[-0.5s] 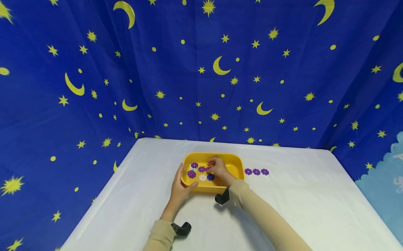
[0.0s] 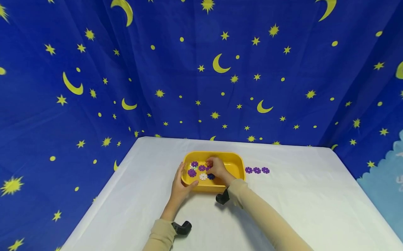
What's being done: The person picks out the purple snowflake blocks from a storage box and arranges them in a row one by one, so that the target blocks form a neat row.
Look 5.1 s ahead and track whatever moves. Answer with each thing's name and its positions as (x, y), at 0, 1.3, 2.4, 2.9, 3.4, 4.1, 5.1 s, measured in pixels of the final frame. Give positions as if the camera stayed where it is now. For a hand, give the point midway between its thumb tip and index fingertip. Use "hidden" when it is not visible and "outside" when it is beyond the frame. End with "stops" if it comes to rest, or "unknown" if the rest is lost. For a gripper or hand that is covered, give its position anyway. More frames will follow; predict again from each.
purple snowflake block: (208, 168) (209, 161) (236, 156) (250, 155) (264, 156) (274, 162) (272, 169)
right hand: (204, 168) (202, 160) (232, 154) (247, 152) (262, 152) (272, 159) (274, 164)

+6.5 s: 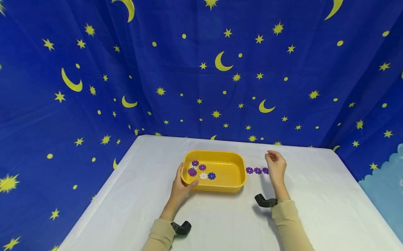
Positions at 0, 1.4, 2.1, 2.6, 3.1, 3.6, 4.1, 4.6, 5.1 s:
right hand: (266, 153) (217, 155) (200, 158) (198, 161) (198, 163) (198, 165) (199, 166) (199, 166) (200, 162)

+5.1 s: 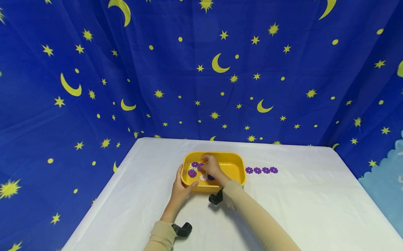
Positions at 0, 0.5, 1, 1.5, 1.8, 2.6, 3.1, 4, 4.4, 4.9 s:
purple snowflake block: (201, 167) (202, 162) (212, 158) (230, 154) (244, 153) (273, 156) (281, 163) (281, 169) stops
right hand: (199, 163) (201, 159) (212, 155) (231, 153) (245, 152) (275, 155) (283, 162) (286, 166) (288, 167) (287, 162)

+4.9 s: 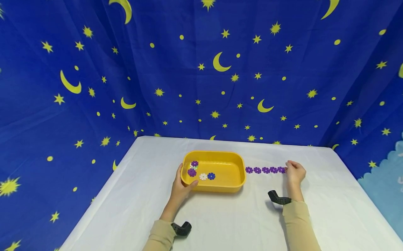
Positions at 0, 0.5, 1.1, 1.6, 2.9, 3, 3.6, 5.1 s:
right hand: (287, 162) (282, 156) (261, 153) (247, 151) (210, 154) (208, 155) (194, 161) (183, 172)

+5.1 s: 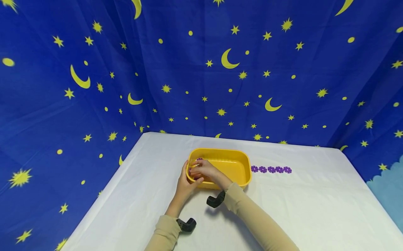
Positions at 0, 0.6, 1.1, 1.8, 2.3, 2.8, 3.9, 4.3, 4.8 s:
purple snowflake block: hidden (191, 172) (192, 171) (204, 165) (222, 162) (240, 157) (284, 157) (291, 161) (296, 166)
right hand: (188, 169) (187, 170) (190, 169) (203, 162) (221, 160) (240, 155) (286, 154) (295, 159) (299, 165)

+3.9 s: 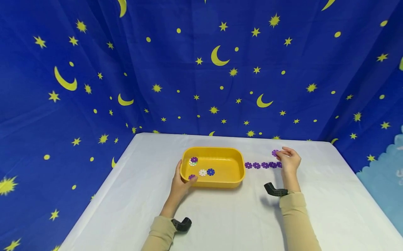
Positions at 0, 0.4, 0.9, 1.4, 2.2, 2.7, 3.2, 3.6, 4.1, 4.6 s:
purple snowflake block: (276, 153) (283, 157) (288, 161) (289, 165) stops
right hand: (278, 150) (287, 154) (291, 160) (292, 163) (292, 159) (281, 154) (269, 151) (259, 149) (243, 151) (225, 152)

